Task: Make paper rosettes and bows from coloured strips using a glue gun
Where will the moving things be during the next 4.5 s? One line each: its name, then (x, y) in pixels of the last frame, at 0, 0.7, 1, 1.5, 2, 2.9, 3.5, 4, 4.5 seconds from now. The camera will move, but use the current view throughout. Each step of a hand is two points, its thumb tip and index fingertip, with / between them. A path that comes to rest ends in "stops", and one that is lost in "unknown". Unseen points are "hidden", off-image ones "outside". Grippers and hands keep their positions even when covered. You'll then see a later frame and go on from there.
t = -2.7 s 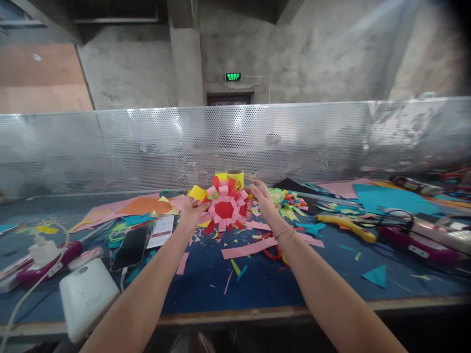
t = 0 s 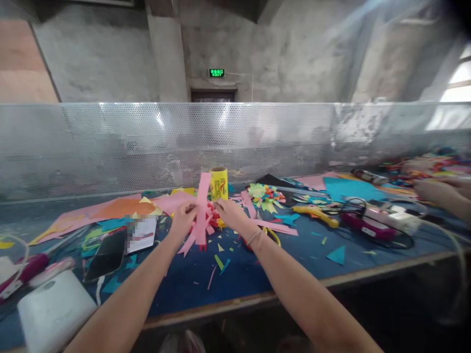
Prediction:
pink paper strip: (202, 208) (199, 211) (199, 210) (202, 215) (207, 221) stops
yellow glue gun: (316, 214) (316, 214) (308, 210) (281, 175) (246, 186) (245, 187) (245, 189) (250, 187) (256, 204)
left hand: (202, 207)/(200, 208) (199, 207)/(198, 207) (201, 207)/(198, 208) (204, 210)/(204, 211) (209, 214)/(201, 222) (209, 215)/(204, 223) (208, 213)/(206, 218) (205, 211)/(204, 215) (208, 211)/(208, 209)

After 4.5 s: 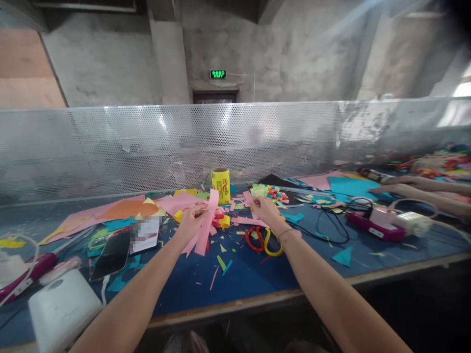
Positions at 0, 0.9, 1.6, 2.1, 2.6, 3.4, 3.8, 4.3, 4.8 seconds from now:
pink paper strip: (208, 222) (222, 225) (216, 224) (216, 225) (215, 222) stops
yellow glue gun: (258, 204) (267, 210) stops
left hand: (210, 211)/(210, 209) (226, 227)/(221, 225) (218, 223)/(218, 221) (216, 221)/(213, 220) (216, 221)/(212, 219) (214, 217)/(213, 216) (214, 213)/(211, 214) (221, 218)/(215, 221) (221, 217)/(216, 224)
right hand: (247, 203)/(248, 206) (233, 201)/(233, 206) (227, 218)/(216, 216) (224, 224)/(211, 223) (223, 226)/(211, 224) (222, 228)/(210, 224) (225, 215)/(219, 218) (218, 215)/(226, 221) (221, 212)/(226, 216)

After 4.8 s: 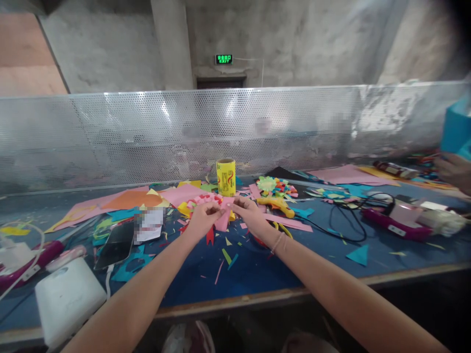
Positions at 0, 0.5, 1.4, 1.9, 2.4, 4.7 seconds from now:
pink paper strip: (224, 213) (227, 217) (227, 214) (225, 213) (225, 213) (202, 196)
yellow glue gun: (277, 204) (277, 204) (277, 204) (277, 204) (277, 204) (269, 183)
left hand: (227, 210)/(222, 217) (232, 215)/(226, 219) (229, 212)/(223, 218) (228, 209)/(219, 216) (227, 210)/(221, 214) (204, 197)/(197, 198)
right hand: (227, 205)/(232, 209) (230, 204)/(234, 205) (232, 202)/(237, 203) (231, 206)/(234, 202) (233, 203)/(237, 203) (267, 193)/(265, 191)

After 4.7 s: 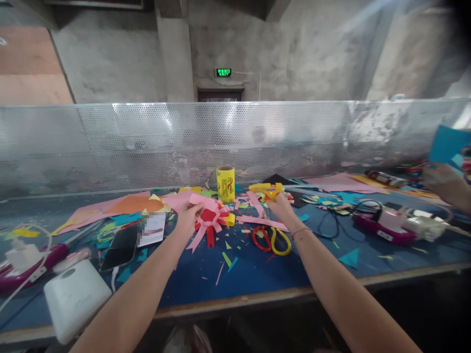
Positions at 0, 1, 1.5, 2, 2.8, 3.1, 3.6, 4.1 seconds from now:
pink, red and yellow paper rosette: (210, 216) (210, 216) (210, 216) (210, 216) (207, 214) (210, 215) (216, 208) (215, 205)
pink paper strip: (204, 201) (205, 201) (206, 201) (212, 206) (233, 198) (233, 204) (233, 199) (237, 194)
yellow glue gun: (266, 190) (241, 201) (248, 205) (256, 209) (274, 214) stops
left hand: (206, 202)/(199, 203) (208, 202)/(200, 205) (209, 204)/(203, 205) (212, 206)/(210, 203) (206, 220)/(196, 207) (205, 220)/(198, 203) (209, 213)/(200, 195) (210, 208)/(203, 205)
right hand: (265, 199)/(263, 198) (244, 209)/(241, 206) unknown

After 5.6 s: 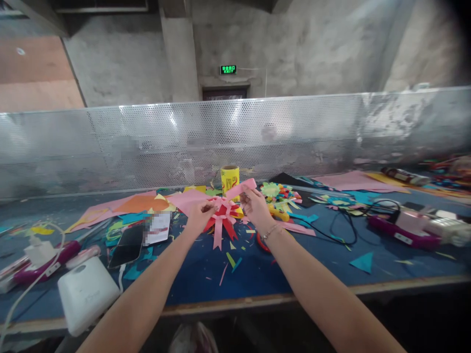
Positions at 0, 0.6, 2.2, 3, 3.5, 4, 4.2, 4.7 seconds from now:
pink, red and yellow paper rosette: (222, 211) (219, 211) hidden (226, 205) (223, 211) (218, 202) stops
pink paper strip: (241, 188) (254, 184) (253, 183) (262, 177) (260, 178) (240, 203) (240, 201) (241, 192)
left hand: (217, 207)/(216, 210) (184, 205)/(183, 207) unknown
right hand: (242, 186)/(245, 188) (253, 181)/(258, 184) (253, 180)/(257, 183) (264, 174)/(266, 173) (254, 179)/(254, 175) (233, 200)/(231, 199) (233, 200)/(231, 198) (241, 191)/(239, 190)

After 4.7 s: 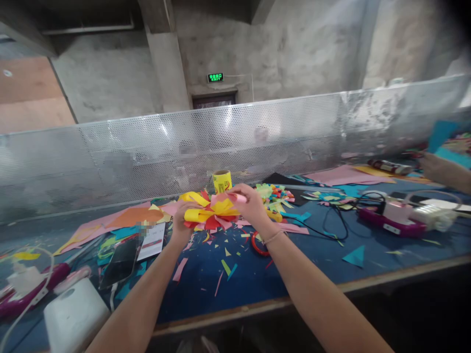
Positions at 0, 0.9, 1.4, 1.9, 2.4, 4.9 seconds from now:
pink paper strip: (230, 198) (227, 211) (224, 211) (224, 204) (215, 208) (198, 202)
left hand: (203, 218)/(203, 213) (203, 219)/(202, 214) (197, 215)/(197, 213) (195, 214)/(195, 216) (194, 213)/(196, 214) unknown
right hand: (230, 197)/(228, 196) (221, 212)/(219, 212) (219, 215)/(216, 216) (215, 208)/(218, 217) (210, 229)/(206, 218) (222, 237)/(208, 228)

